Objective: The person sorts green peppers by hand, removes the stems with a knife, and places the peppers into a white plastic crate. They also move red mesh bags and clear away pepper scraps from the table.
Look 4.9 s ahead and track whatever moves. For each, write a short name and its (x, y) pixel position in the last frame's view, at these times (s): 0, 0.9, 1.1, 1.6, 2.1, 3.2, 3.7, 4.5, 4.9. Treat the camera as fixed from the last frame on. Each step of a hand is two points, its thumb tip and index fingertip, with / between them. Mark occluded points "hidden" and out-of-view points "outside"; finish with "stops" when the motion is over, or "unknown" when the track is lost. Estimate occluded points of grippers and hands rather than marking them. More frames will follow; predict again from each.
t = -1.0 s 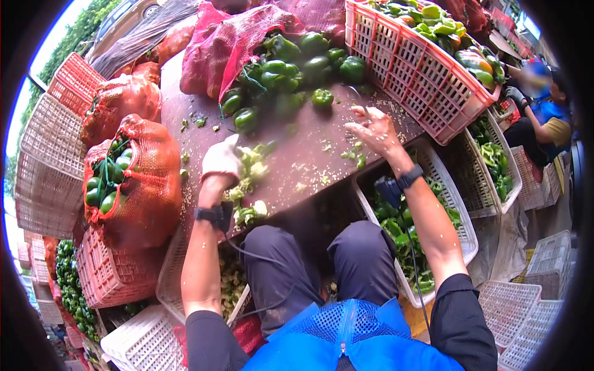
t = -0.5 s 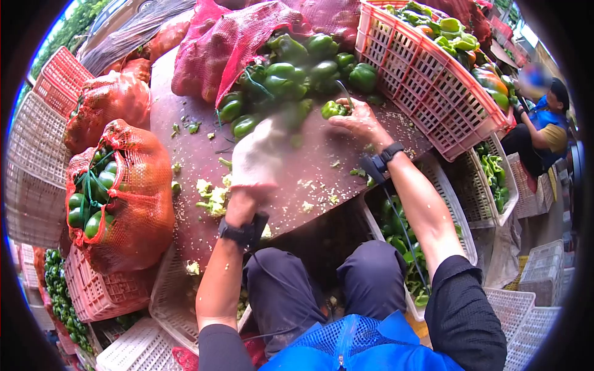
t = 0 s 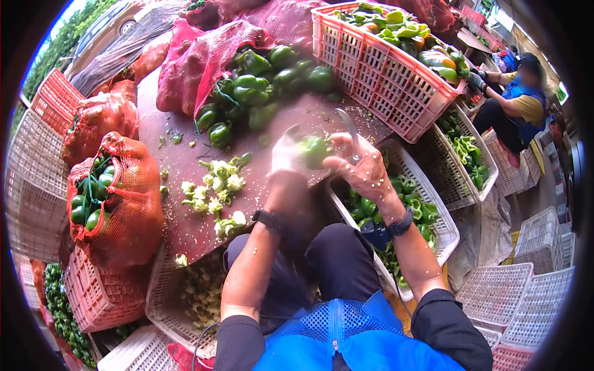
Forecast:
small curved knife: (350, 130) hidden hidden (379, 162) hidden (460, 161) (305, 117) (301, 110) (326, 140)
small green pepper: (313, 151) (351, 172) (355, 176) (370, 179) hidden hidden hidden hidden hidden
green pepper with stem: (263, 115) (263, 115) (263, 115) (263, 115) (263, 115) (263, 115) (263, 115) (283, 133) (299, 142)
left hand: (304, 135)/(301, 125) (332, 139)/(344, 151) (342, 167)/(339, 157) (357, 169)/(346, 153) (373, 187)/(363, 157) (415, 177)/(415, 170) (249, 155)/(249, 145) (269, 141)/(263, 130) (296, 144)/(282, 123)
right hand: (329, 162)/(333, 141) (356, 187)/(355, 153) (353, 188)/(356, 160) (355, 192)/(359, 174) (402, 205)/(416, 182) (438, 177)/(442, 169) (292, 144)/(295, 132) (287, 136)/(283, 128) (323, 151)/(321, 162)

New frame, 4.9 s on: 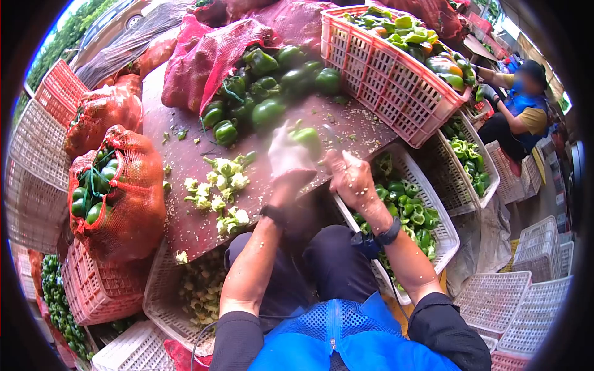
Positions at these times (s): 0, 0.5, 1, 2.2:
small curved knife: (333, 142) hidden hidden (419, 174)
green pepper with stem: (304, 143) (329, 152) (363, 154) (391, 178)
left hand: (303, 145)/(290, 124) (336, 150)/(324, 133) (354, 170)/(347, 153) (397, 190)/(391, 182)
right hand: (331, 153)/(327, 164) (362, 170)/(360, 167) (352, 170)/(353, 154) (404, 192)/(406, 181)

